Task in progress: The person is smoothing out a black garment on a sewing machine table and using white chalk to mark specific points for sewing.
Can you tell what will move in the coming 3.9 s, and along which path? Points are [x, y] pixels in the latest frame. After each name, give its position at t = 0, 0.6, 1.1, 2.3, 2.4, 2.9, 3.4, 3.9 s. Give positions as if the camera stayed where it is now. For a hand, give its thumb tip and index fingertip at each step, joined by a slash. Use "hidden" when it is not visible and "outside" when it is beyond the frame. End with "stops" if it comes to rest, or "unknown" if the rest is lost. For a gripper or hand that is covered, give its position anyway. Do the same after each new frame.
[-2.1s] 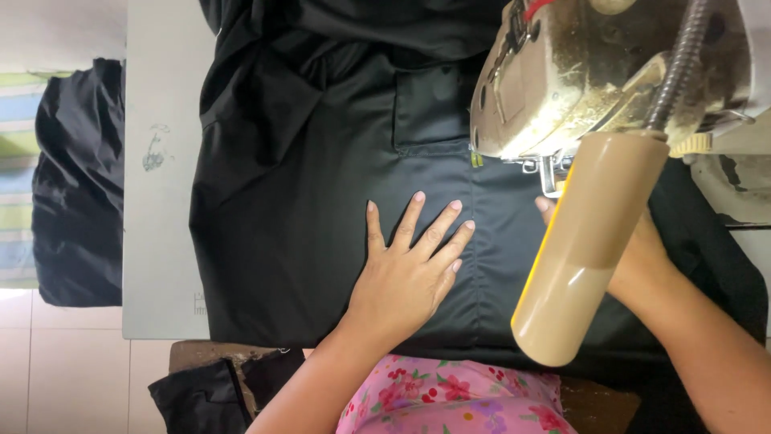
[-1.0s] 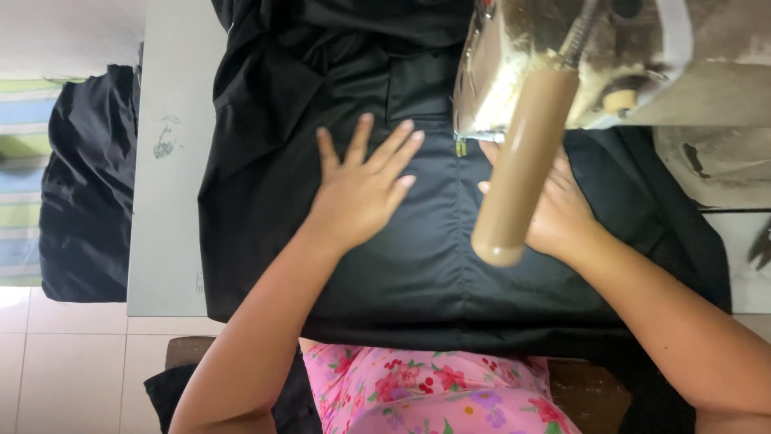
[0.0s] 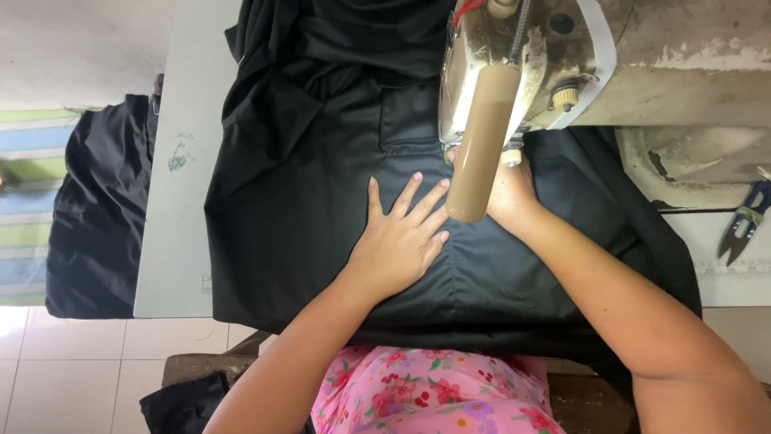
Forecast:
left hand: [445, 235]/[450, 209] [443, 230]/[455, 193] [443, 222]/[455, 186] [437, 222]/[452, 187] [435, 220]/[449, 187] [434, 217]/[447, 185] stops
right hand: [461, 150]/[471, 153] [487, 136]/[489, 137] [496, 129]/[492, 131] [747, 206]/[761, 174] [747, 214]/[730, 180] [741, 209]/[751, 176] [632, 256]/[640, 222] [691, 229]/[680, 203]

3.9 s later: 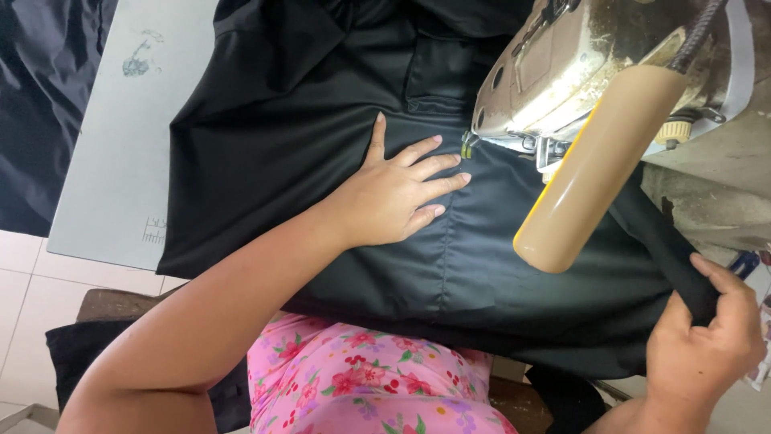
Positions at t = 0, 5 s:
blue thread snips: [743, 265] [713, 295]
left hand: [440, 209]/[467, 182] [428, 181]/[466, 186]
right hand: [698, 288]/[699, 261] [715, 322]/[713, 276]

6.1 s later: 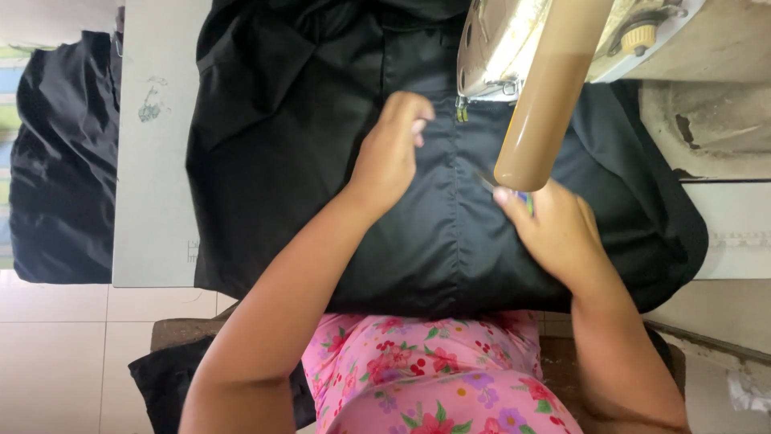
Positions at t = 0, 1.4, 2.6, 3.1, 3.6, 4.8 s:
large black garment: [428, 163] [420, 148] [428, 164] stops
blue thread snips: [513, 194] outside stops
black fabric pocket piece: hidden hidden hidden [262, 348] [247, 371] hidden
left hand: [418, 124]/[433, 124] [411, 109]/[442, 95] [177, 412]/[155, 411] [264, 377]/[252, 382] [242, 405]/[237, 414] [256, 385]/[250, 390]
right hand: [498, 201]/[516, 198] [638, 195]/[621, 151] unknown

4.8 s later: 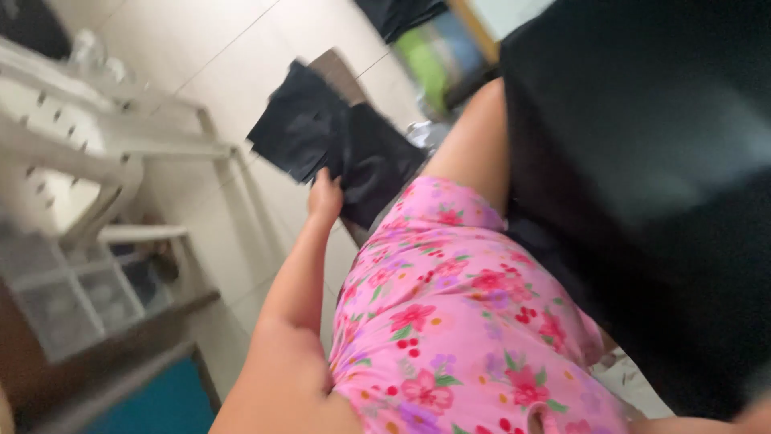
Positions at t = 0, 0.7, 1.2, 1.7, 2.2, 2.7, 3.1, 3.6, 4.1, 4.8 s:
large black garment: [657, 181] [657, 181] [657, 181] [657, 181] [657, 181] [657, 181] [657, 181] [700, 160] [726, 167] outside
black fabric pocket piece: hidden [728, 282] [498, 215] [603, 241] [718, 269] [680, 279] [679, 274] [669, 275] [669, 275] [664, 271]
left hand: [340, 178]/[331, 176] [510, 189]/[506, 188] [384, 198]/[380, 198] [399, 175]/[394, 182] [708, 206]/[709, 182] [738, 224]/outside outside outside outside [753, 192]/outside
right hand: [704, 264]/[728, 251] outside [534, 205]/[504, 200] [469, 151]/[427, 134] [763, 330]/outside outside outside outside outside outside

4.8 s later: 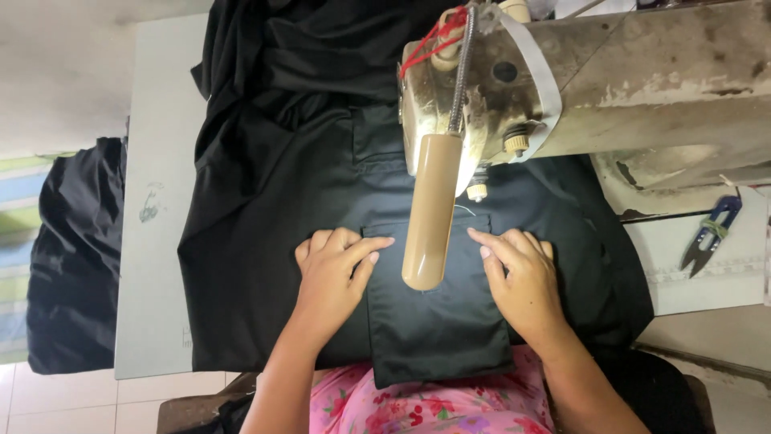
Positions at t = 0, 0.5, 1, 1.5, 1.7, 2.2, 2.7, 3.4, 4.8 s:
black fabric pocket piece: [435, 299] [439, 292] [438, 288] [437, 294] [435, 293] [436, 292] [436, 289] [439, 290] [427, 249]
left hand: [375, 260]/[387, 247] [370, 250]/[376, 236] [368, 250]/[375, 236] [374, 253]/[376, 237] [373, 252]/[374, 238] [373, 250]/[374, 237] [375, 250]/[374, 236] [441, 270]/[447, 234] [400, 201]/[404, 165]
right hand: [486, 250]/[469, 238] [480, 240]/[478, 230] [486, 243]/[485, 237] [478, 242]/[481, 234] [479, 240]/[482, 235] [480, 239]/[482, 234] [479, 238]/[485, 236] [463, 266]/[455, 221] [456, 227]/[444, 177]

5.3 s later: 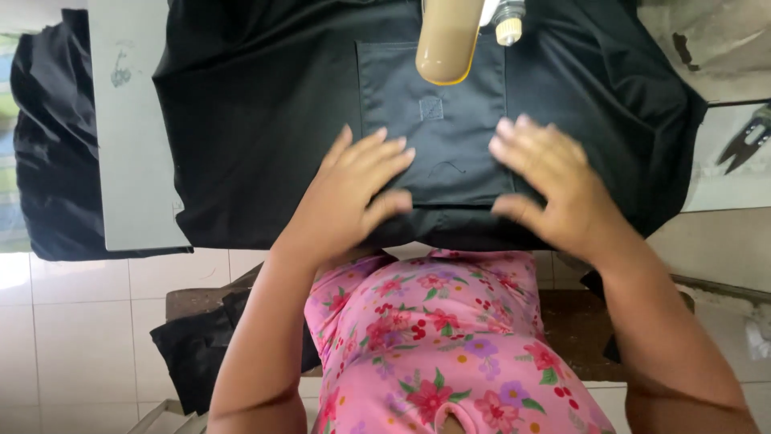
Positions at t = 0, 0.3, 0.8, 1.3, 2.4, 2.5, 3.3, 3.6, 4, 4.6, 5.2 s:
large black garment: [416, 78] [416, 78] [416, 78] [429, 105] [424, 123] [424, 123] [420, 110] [424, 104] [427, 106] [419, 102] [422, 111]
black fabric pocket piece: [435, 124] [432, 121] [437, 125] [437, 125] [439, 127] [439, 128] [443, 134] [445, 130] [444, 134] [445, 136] [455, 133]
left hand: [412, 201]/[414, 155] [365, 198]/[391, 180] [231, 243]/[233, 198] [239, 264]/[243, 250] [386, 192]/[394, 162] [386, 194]/[394, 165] [463, 141]/[466, 89] [456, 128]/[469, 85] [413, 116]/[423, 65] [424, 109]/[411, 55] [481, 158]/[484, 99]
right hand: [494, 207]/[493, 146] [512, 177]/[490, 169] [667, 188]/[687, 154] [648, 284]/[663, 245] [502, 184]/[516, 165] [505, 183]/[514, 166] [498, 81]/[498, 48] [539, 44]/[523, 20] [477, 96]/[480, 48] [475, 99]/[486, 43] [730, 102]/[728, 92]

